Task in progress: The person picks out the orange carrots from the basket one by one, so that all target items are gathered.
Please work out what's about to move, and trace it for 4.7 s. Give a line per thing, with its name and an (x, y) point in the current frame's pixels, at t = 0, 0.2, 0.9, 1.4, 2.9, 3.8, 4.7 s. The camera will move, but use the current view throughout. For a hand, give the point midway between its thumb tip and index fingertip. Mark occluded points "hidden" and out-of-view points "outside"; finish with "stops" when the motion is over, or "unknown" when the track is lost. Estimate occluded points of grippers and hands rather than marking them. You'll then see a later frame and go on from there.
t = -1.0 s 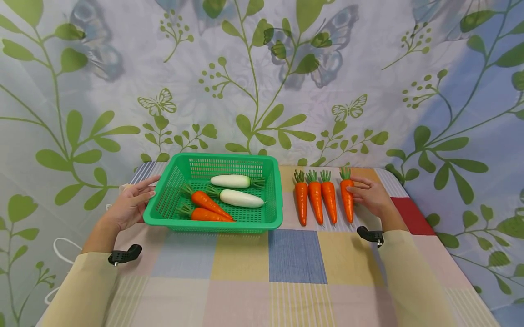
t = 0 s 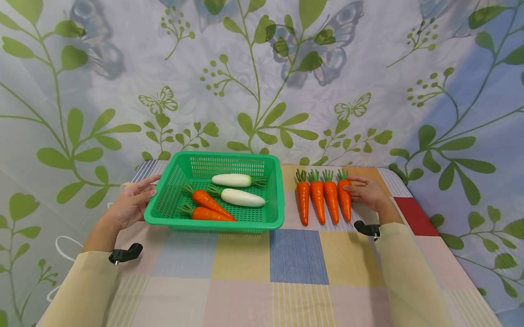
right hand: (350, 183) (349, 183) (351, 183) (351, 184) (351, 180) (350, 181) (339, 183)

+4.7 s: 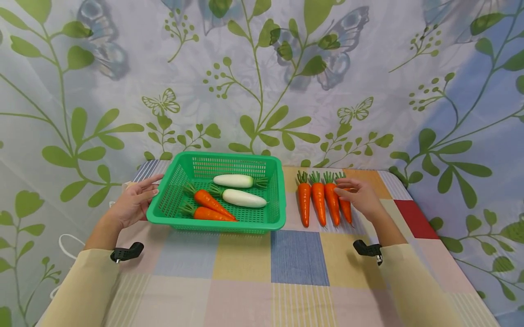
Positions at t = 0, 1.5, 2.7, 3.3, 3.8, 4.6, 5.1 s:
right hand: (340, 186) (288, 197) (239, 174) (225, 168) (217, 176) (200, 191) (198, 195)

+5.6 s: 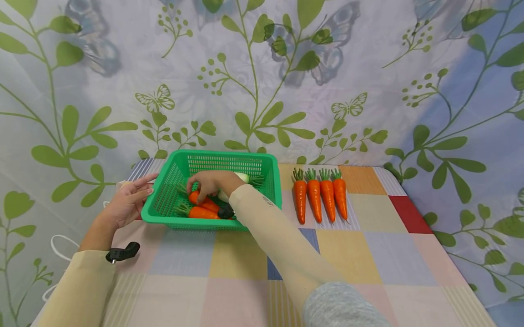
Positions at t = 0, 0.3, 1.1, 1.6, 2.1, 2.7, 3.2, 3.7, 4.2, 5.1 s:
orange carrot: (206, 203) (205, 203) (210, 196) (211, 190) (214, 186) (215, 180) (232, 167) (251, 165) (283, 172) (340, 185)
right hand: (195, 199) (194, 200) (198, 194) (198, 187) (202, 182) (205, 169) (225, 153) (248, 150) (285, 154) (345, 166)

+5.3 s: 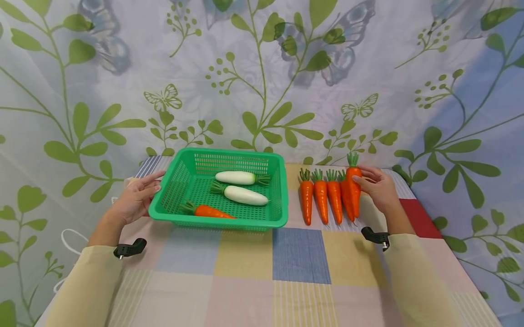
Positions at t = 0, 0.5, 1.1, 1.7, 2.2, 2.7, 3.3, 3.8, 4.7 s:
orange carrot: (355, 188) (359, 194) (362, 195) stops
right hand: (361, 172) (366, 179) (365, 182) (364, 183) (365, 183) (365, 182) (364, 183) (364, 183) (366, 176)

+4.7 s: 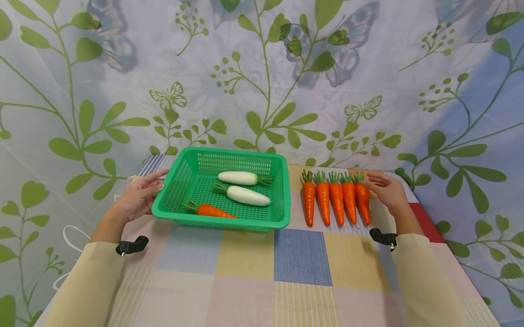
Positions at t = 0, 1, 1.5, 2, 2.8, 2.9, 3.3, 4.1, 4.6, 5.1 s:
right hand: (370, 178) (340, 182) (317, 189) (291, 195) (251, 207) (246, 208) (229, 204) (201, 206) (200, 210) (205, 215)

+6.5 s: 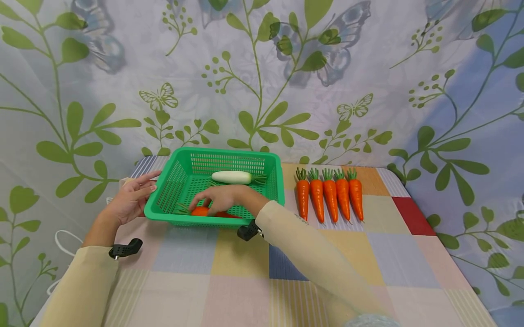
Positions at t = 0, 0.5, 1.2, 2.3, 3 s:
orange carrot: (211, 213) (214, 213) (223, 200) (242, 187) (267, 191)
right hand: (201, 214) (203, 212) (211, 195) (236, 172) (268, 174)

